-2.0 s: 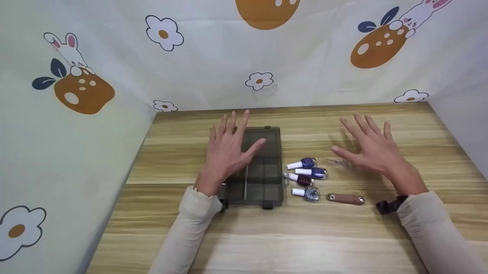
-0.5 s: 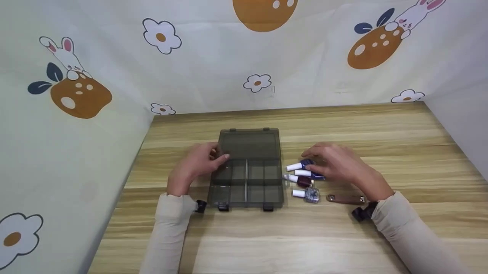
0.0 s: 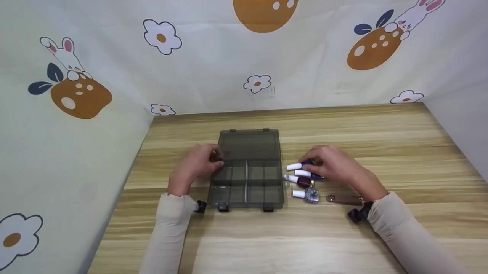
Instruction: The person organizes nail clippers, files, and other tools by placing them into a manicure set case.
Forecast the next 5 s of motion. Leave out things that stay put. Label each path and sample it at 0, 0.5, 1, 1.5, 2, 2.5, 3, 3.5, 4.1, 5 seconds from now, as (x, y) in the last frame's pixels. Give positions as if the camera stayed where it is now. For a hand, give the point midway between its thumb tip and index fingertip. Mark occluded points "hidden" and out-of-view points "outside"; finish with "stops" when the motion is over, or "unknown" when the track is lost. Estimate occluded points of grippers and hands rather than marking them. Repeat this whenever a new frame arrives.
dark blue nail polish bottle with white cap: (301, 165) (302, 162) (300, 162) (300, 161) (298, 160) (294, 152) (280, 157) (269, 163) (263, 170) (265, 178)
right hand: (298, 168) (298, 166) (299, 166) (301, 166) (299, 164) (295, 157) (282, 162) (271, 166) (265, 173) (273, 169)

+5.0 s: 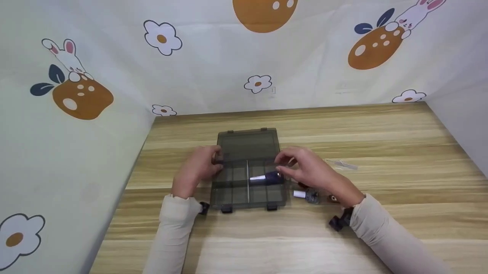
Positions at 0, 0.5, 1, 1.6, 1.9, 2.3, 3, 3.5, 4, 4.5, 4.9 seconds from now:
purple-blue nail polish bottle with white cap: (308, 174) (308, 174) (308, 174) (312, 173) (312, 173) (312, 172) (310, 172) (305, 164) (296, 162) (285, 166) (276, 168)
right hand: (274, 169) (287, 169) (304, 172) (315, 178) (316, 179) (313, 179) (310, 178) (305, 171) (296, 169) (286, 171) (277, 172)

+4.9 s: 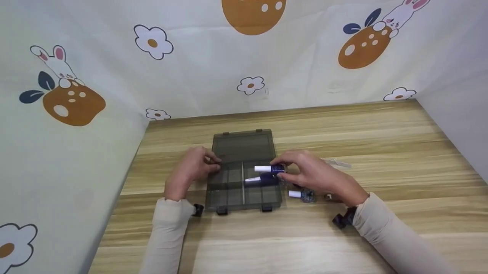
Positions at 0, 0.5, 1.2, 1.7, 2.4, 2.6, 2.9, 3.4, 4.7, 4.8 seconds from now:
purple-blue nail polish bottle with white cap: (271, 169) (263, 171) (260, 170) stops
right hand: (272, 173) (264, 173) (266, 173) (277, 167) (293, 174) (293, 179) (292, 184) (292, 184) stops

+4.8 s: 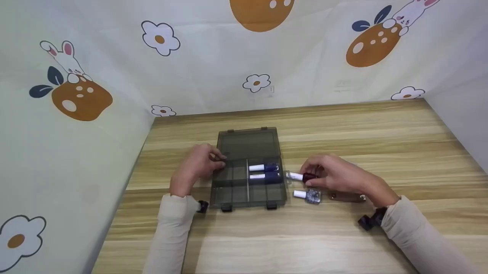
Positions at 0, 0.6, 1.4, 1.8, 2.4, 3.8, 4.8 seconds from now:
dark red nail polish bottle with white cap: (303, 177) (305, 170) (292, 170) (284, 173) (276, 175) (266, 189) (267, 190)
right hand: (301, 183) (305, 176) (291, 176) (283, 178) (275, 180) (272, 185) (285, 182)

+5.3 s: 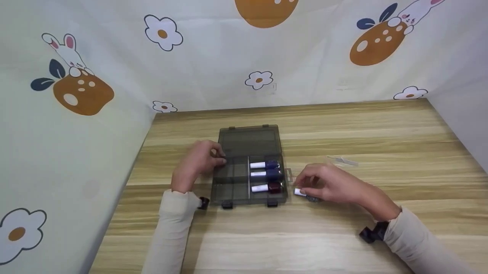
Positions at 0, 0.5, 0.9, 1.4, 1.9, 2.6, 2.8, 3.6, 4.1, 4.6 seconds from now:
silver glitter nail polish bottle with white cap: (307, 194) (307, 193) (309, 194) (308, 194) (307, 193) (300, 187) (295, 186) (280, 183) (273, 186) (271, 196)
right hand: (296, 192) (298, 199) (299, 200) (298, 199) (297, 198) (293, 194) (290, 193) (273, 189) (266, 191) (267, 192)

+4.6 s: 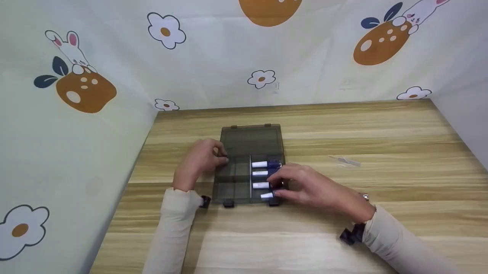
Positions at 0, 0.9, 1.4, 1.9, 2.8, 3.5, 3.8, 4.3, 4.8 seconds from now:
thin silver metal manicure tool: (345, 161) (345, 161) (345, 161) (345, 161) (343, 158) (343, 159) (343, 159) (340, 159) (336, 158)
right hand: (269, 191) (286, 182) (307, 170) (323, 163) (337, 161) (338, 162) (338, 161) (333, 159) (324, 159)

